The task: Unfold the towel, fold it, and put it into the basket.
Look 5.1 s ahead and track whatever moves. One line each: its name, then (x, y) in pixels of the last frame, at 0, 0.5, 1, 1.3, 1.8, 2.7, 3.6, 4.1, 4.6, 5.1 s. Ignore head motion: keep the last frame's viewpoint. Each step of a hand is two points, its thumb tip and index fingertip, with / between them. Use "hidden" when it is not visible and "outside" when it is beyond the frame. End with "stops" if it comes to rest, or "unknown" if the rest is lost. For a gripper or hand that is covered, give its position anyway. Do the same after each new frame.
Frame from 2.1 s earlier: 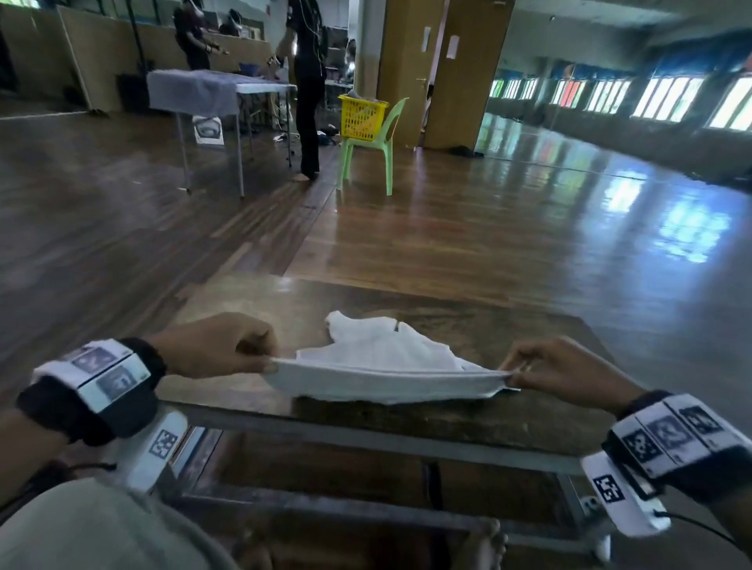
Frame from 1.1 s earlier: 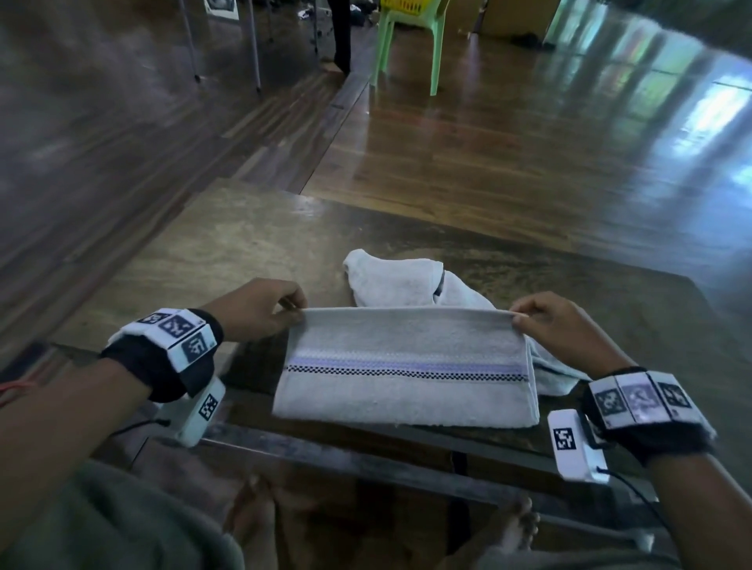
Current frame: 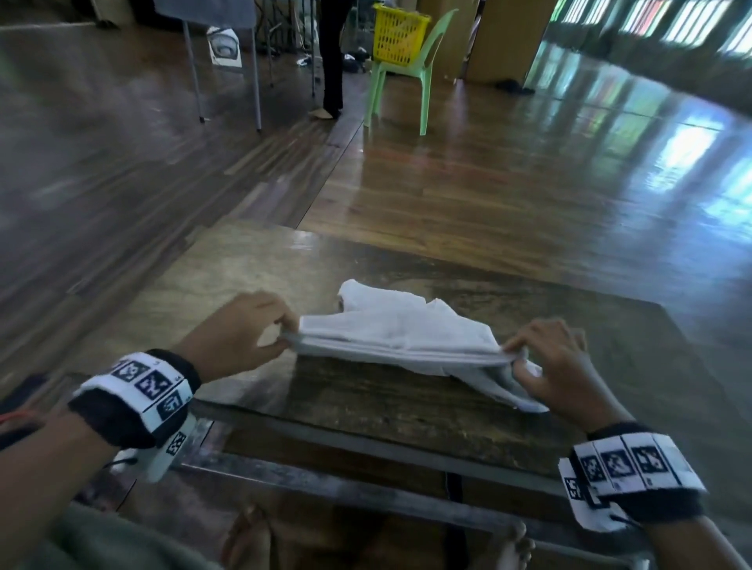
white towel with checkered stripe: (399, 338) (400, 363) (398, 366) (388, 367) (418, 351) (362, 374) (359, 373) (361, 375) (377, 388) (405, 367)
left hand: (292, 342)/(295, 335) (300, 408)/(294, 398) (304, 413)/(299, 414) (299, 387)/(288, 390) (303, 382)/(277, 408) (320, 377)/(320, 356) (369, 449)/(369, 429) (377, 460)/(377, 440) (376, 354)/(375, 328) (419, 319)/(414, 304)
right hand: (520, 363)/(508, 356) (502, 417)/(499, 413) (480, 424)/(483, 416) (428, 349)/(441, 362) (313, 319)/(303, 316) (384, 308)/(380, 305) (410, 352)/(424, 355) (421, 355)/(429, 356) (413, 347)/(418, 342) (443, 346)/(446, 296)

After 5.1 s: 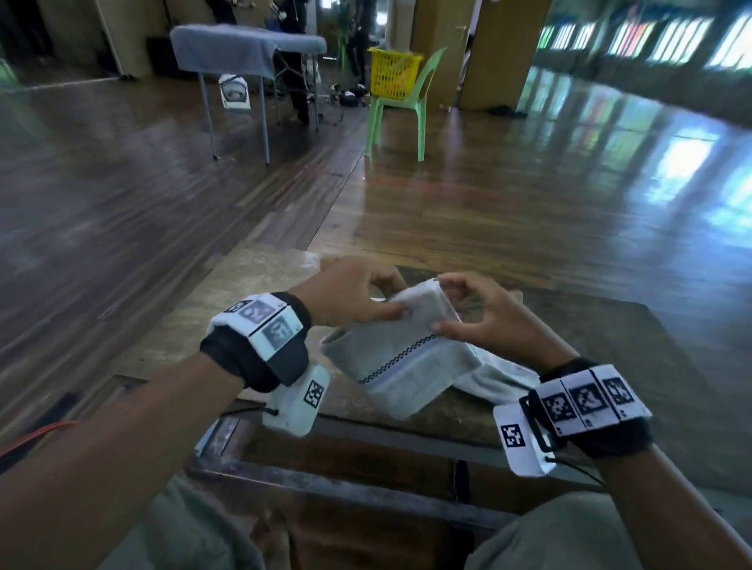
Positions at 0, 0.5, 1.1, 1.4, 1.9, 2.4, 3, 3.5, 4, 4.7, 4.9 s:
white towel with checkered stripe: (399, 350) (374, 375) (370, 367) (386, 368) (410, 415) (407, 419) (410, 417) stops
left hand: (408, 310)/(405, 299) (365, 336)/(361, 327) (362, 327)/(360, 316) (362, 335)/(354, 320) (380, 373)/(366, 365) (372, 371)/(374, 369) (373, 366)/(375, 366) (373, 364)/(374, 365) (402, 411)/(395, 376) (376, 385)/(364, 360) (370, 390)/(356, 391)
right hand: (429, 330)/(431, 292) (426, 385)/(424, 344) (424, 376)/(421, 356) (446, 356)/(445, 336) (449, 371)/(450, 361) (443, 379)/(444, 371) (443, 373)/(449, 367) (447, 365)/(454, 363) (434, 390)/(440, 368) (448, 402)/(458, 373) (458, 397)/(457, 408)

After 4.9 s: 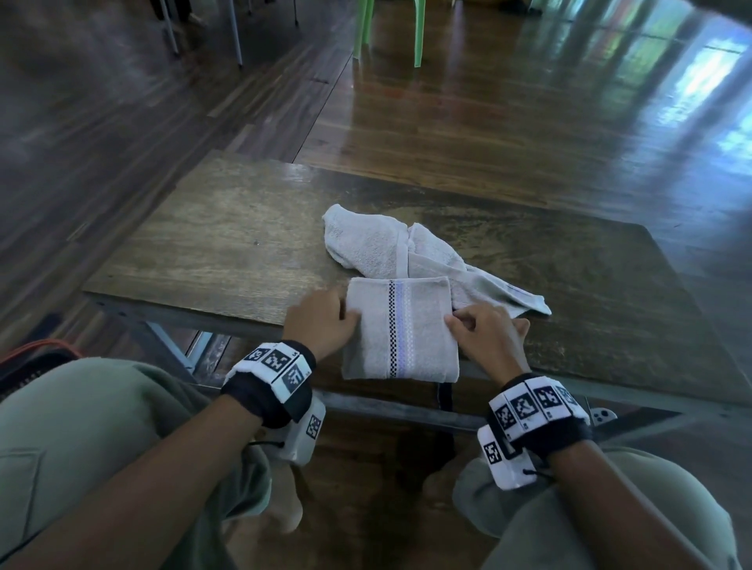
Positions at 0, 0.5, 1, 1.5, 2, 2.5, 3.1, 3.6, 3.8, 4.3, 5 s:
white towel with checkered stripe: (401, 329) (400, 329) (399, 329) (382, 280) (121, 239) outside outside (28, 441) (40, 445) stops
left hand: (358, 306)/(345, 308) (368, 311)/(354, 321) (362, 300)/(353, 292) (295, 220)/(302, 198) outside outside outside outside outside (11, 456)/outside (25, 463)/(5, 459)
right hand: (449, 312)/(448, 324) (433, 319)/(449, 334) (440, 314)/(436, 314) (473, 243)/(457, 247) (214, 158)/(214, 178) outside (26, 444)/(54, 446) (46, 407)/(55, 401) (56, 409)/(67, 404) (50, 432)/(48, 405) (58, 435)/(62, 413)

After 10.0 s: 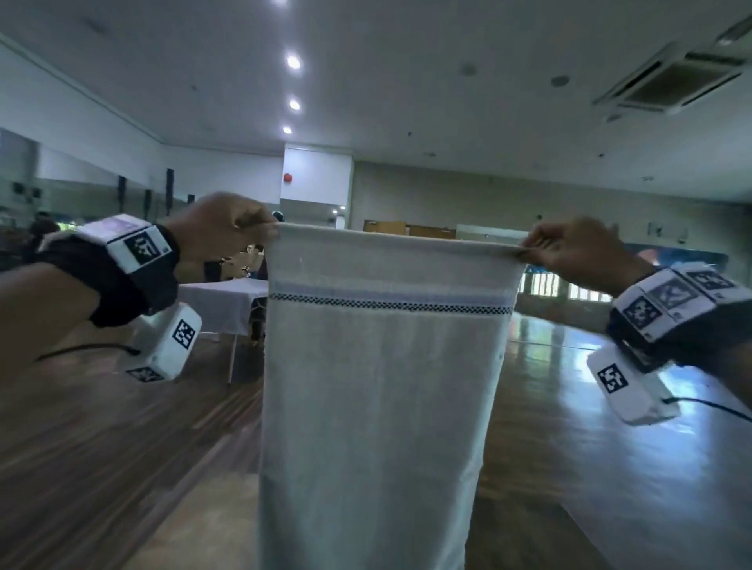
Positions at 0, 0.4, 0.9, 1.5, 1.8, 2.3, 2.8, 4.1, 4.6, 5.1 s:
white towel with checkered stripe: (378, 411) (401, 392) (366, 454) (388, 366) (385, 412) (372, 545) outside outside (369, 551) (373, 558)
left hand: (274, 235)/(272, 239) (277, 174)/(268, 185) (286, 331)/(283, 337) (308, 272)/(307, 272) (307, 331)/(303, 335) (291, 474)/(283, 480) (292, 526)/(291, 531) (302, 510)/(300, 506) (287, 488)/(292, 483) (288, 455)/(291, 453)
right hand: (513, 255)/(514, 252) (556, 210)/(555, 206) (466, 353)/(469, 353) (480, 293)/(486, 294) (484, 348)/(483, 345) (468, 481)/(465, 478) (440, 547)/(437, 544) (432, 523)/(428, 524) (460, 503)/(460, 499) (478, 478)/(470, 467)

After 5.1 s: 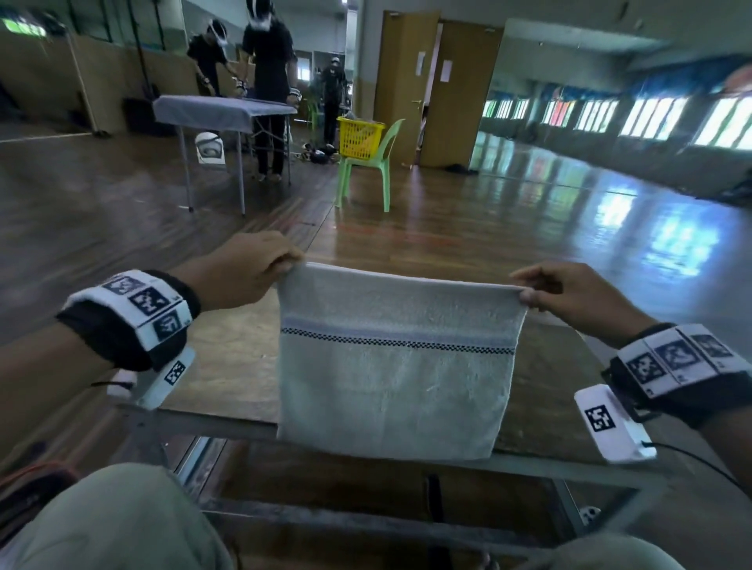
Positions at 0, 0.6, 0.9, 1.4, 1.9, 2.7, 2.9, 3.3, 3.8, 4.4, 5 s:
white towel with checkered stripe: (396, 362) (400, 294) (386, 396) (385, 394) (383, 400) (388, 358) (387, 370) (386, 370) (388, 373) (374, 377) (353, 371)
left hand: (294, 260)/(299, 260) (302, 262)/(307, 264) (302, 380)/(301, 389) (314, 350)/(314, 353) (320, 359)/(321, 360) (319, 363)/(318, 358) (312, 382)/(317, 374) (310, 389)/(314, 388) (311, 390)/(310, 390) (319, 385)/(305, 396) (296, 354)/(287, 352)
right hand: (521, 294)/(512, 283) (509, 290)/(502, 286) (488, 411)/(482, 409) (457, 369)/(452, 367) (450, 376)/(441, 378) (468, 383)/(462, 374) (467, 400)/(463, 391) (464, 402)/(457, 400) (469, 398)/(459, 405) (330, 338)/(325, 331) (326, 317)/(322, 313)

